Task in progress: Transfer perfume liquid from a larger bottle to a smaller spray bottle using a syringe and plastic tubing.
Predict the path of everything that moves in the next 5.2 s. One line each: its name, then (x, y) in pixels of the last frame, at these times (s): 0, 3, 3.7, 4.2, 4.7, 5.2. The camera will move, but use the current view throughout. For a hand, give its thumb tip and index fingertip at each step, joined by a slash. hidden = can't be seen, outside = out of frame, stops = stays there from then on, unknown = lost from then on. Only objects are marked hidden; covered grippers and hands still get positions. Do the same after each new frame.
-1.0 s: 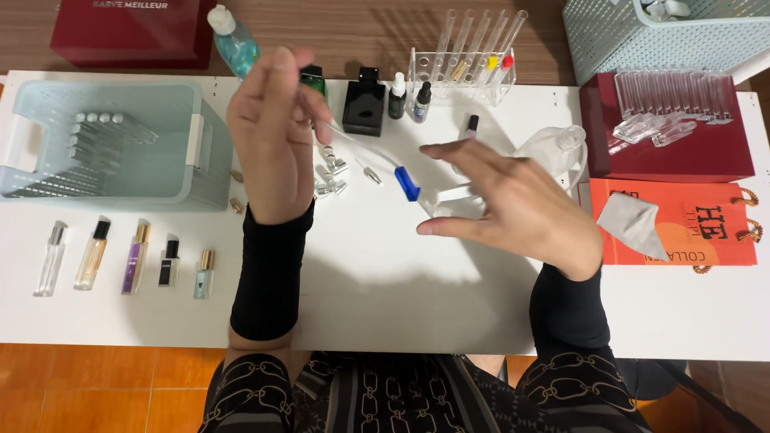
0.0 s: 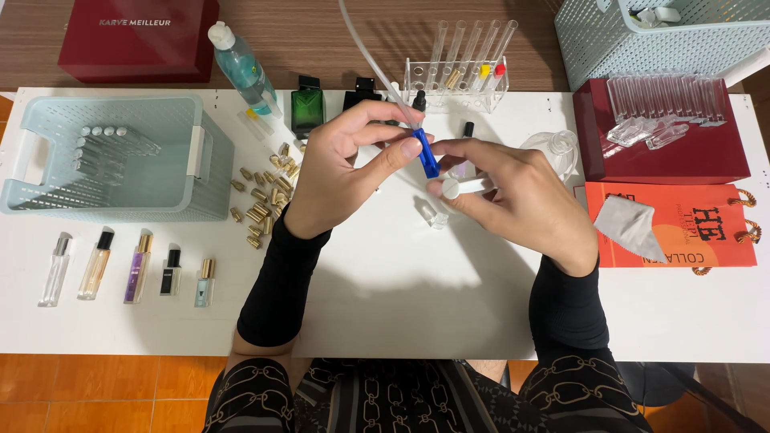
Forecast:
clear plastic syringe: (468, 186) hidden (643, 85) (653, 81) (674, 80) (555, 125)
plastic tubing with blue clamp: (426, 154) (417, 217) stops
small clear glass bottle: (433, 215) (452, 152) (453, 155) (457, 157) (458, 158) (468, 175)
left hand: (414, 149)/(415, 121) (456, 173)/(448, 141) (454, 177)/(445, 143) (456, 180)/(449, 147) (460, 180)/(451, 146) (474, 196)/(466, 163)

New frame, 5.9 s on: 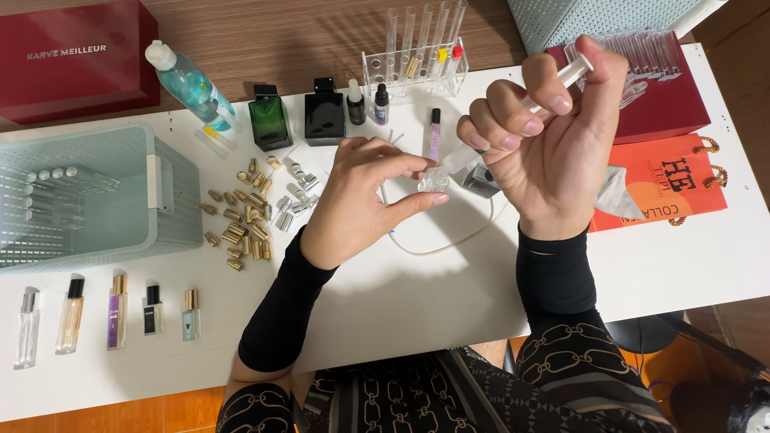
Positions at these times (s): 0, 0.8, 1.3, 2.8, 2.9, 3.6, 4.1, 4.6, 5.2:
clear plastic syringe: (505, 127) (495, 130) (490, 131) (400, 229) stops
small clear glass bottle: (433, 180) (435, 183) (433, 184) (305, 131) (324, 137) (392, 167) stops
silver spray pump with dip tube: hidden hidden hidden (353, 139) (372, 123) (391, 150) (384, 161) (379, 163) (387, 157)
left hand: (442, 202)/(431, 169) (443, 205)/(429, 175) (442, 206)/(429, 177) (321, 157)/(294, 125) (340, 160)/(316, 128) (397, 193)/(383, 159) stops
right hand: (599, 47)/(565, 119) (565, 55)/(556, 104) (537, 77)/(540, 84) (368, 146)/(366, 127) (392, 126)/(388, 102) (413, 154)/(418, 121) (396, 171)/(406, 102) (395, 173)/(414, 80) (402, 157)/(414, 83)

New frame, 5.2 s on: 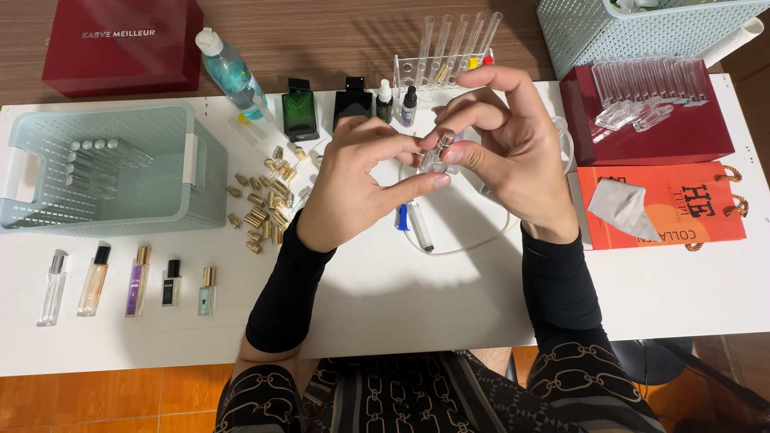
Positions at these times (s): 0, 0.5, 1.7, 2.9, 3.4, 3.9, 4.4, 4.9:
left hand: (438, 184)/(424, 157) (443, 172)/(420, 158) (203, 120)/(266, 175) (415, 102)/(361, 125) (441, 141)/(387, 152) (414, 85)/(412, 64) (450, 118)/(399, 142) (433, 127)/(411, 137)
right hand: (443, 153)/(462, 83) (442, 148)/(427, 133) (644, 167)/(622, 152) (577, 131)/(603, 92) (586, 112)/(612, 98) (557, 134)/(589, 116) (594, 113)/(625, 114) (533, 157)/(573, 147)

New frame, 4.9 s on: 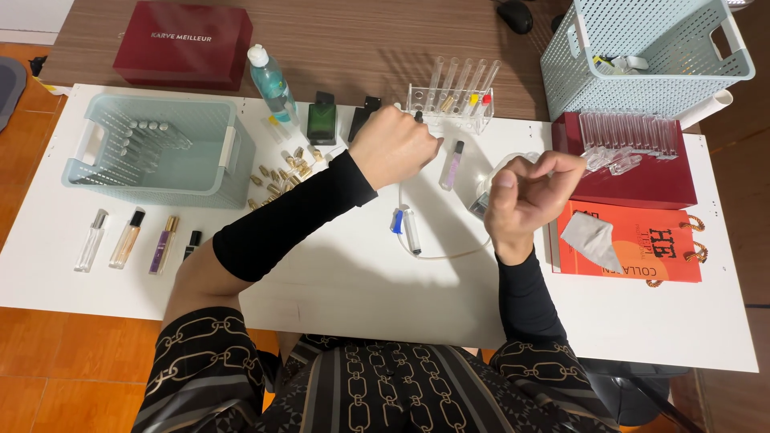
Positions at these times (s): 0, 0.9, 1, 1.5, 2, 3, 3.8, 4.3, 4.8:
small clear glass bottle: hidden hidden hidden hidden hidden (327, 160) (377, 174) (425, 226) (419, 221)
silver spray pump with dip tube: hidden hidden hidden hidden hidden (341, 158) (385, 163) (432, 215) hidden
silver bottle cap: hidden hidden hidden hidden hidden (374, 164) (404, 188) (435, 200) (425, 202)
left hand: (432, 144)/(414, 151) (398, 98)/(402, 132) (379, 99)/(399, 97) (303, 92)/(343, 96) (442, 137)/(404, 149) (338, 170)/(329, 155) (381, 184)/(380, 168) (425, 231)/(427, 218) (417, 226)/(421, 216)
right hand: (505, 171)/(537, 167) (517, 144)/(541, 146) (496, 161)/(517, 157) (503, 171)/(524, 166) (544, 160)/(576, 145) (376, 168)/(372, 156) (405, 201)/(402, 185) (445, 200)/(442, 195) (426, 213)/(431, 187)

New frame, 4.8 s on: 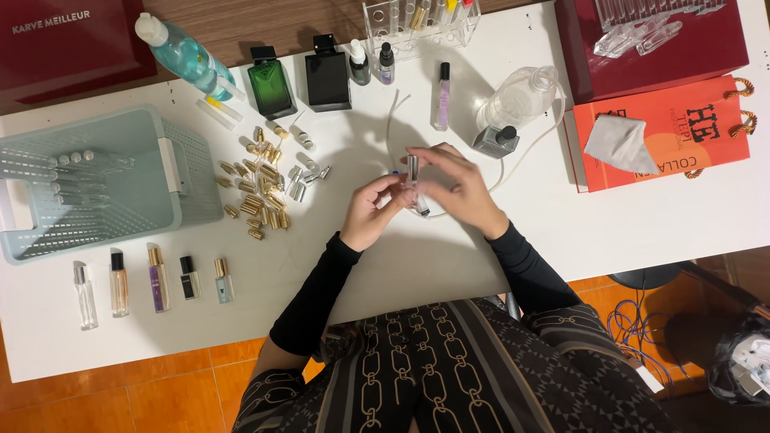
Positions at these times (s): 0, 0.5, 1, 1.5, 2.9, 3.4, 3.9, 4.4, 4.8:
small clear glass bottle: (410, 192) (408, 191) (405, 189) (393, 174) (394, 190) (385, 179) (392, 183) stops
silver bottle cap: (413, 167) (412, 169) (403, 169) (386, 153) (391, 164) (372, 155) (383, 160) (394, 165) (390, 168)
light gray wiping cloth: (620, 143) (620, 143) (620, 143) (626, 137) (412, 195) (404, 196) (413, 191) (409, 192) (405, 190)
left hand: (409, 197)/(412, 180) (407, 200)/(409, 180) (411, 205)/(410, 179) (405, 185)/(377, 135) (406, 201)/(381, 146) (393, 194)/(363, 142) (407, 205)/(371, 145) (410, 205)/(386, 151) (407, 207)/(380, 154)
right hand: (416, 186)/(416, 150) (407, 210)/(410, 152) (403, 212)/(407, 151) (606, 165)/(621, 150) (409, 173)/(414, 161) (406, 189)/(402, 166) (416, 183)/(419, 174) (401, 188)/(424, 179) (397, 189)/(407, 178)

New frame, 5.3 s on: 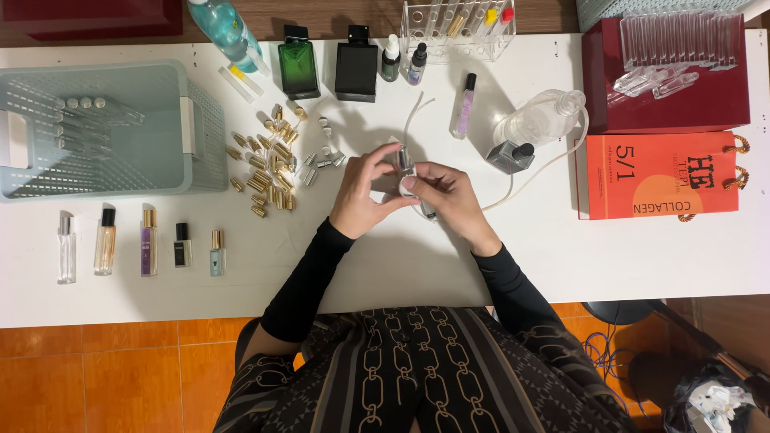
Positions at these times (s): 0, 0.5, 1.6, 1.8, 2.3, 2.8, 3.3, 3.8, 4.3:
light gray wiping cloth: (409, 186) (399, 188) (397, 189) (403, 186) (407, 185) (402, 178) (402, 190) (403, 184) (444, 175)
left hand: (411, 202)/(393, 144) (402, 196)/(393, 144) (405, 198)/(395, 140) (407, 206)/(407, 151) (404, 196)/(409, 155) (396, 190)/(395, 143) (408, 207)/(409, 159) (406, 196)/(412, 148) (419, 177)/(459, 117)
right hand: (410, 185)/(401, 174) (404, 192)/(397, 173) (408, 192)/(402, 177) (405, 188)/(412, 187) (404, 189)/(406, 182) (411, 181)/(403, 148) (407, 183)/(409, 189) (405, 184)/(420, 189) (445, 198)/(453, 141)

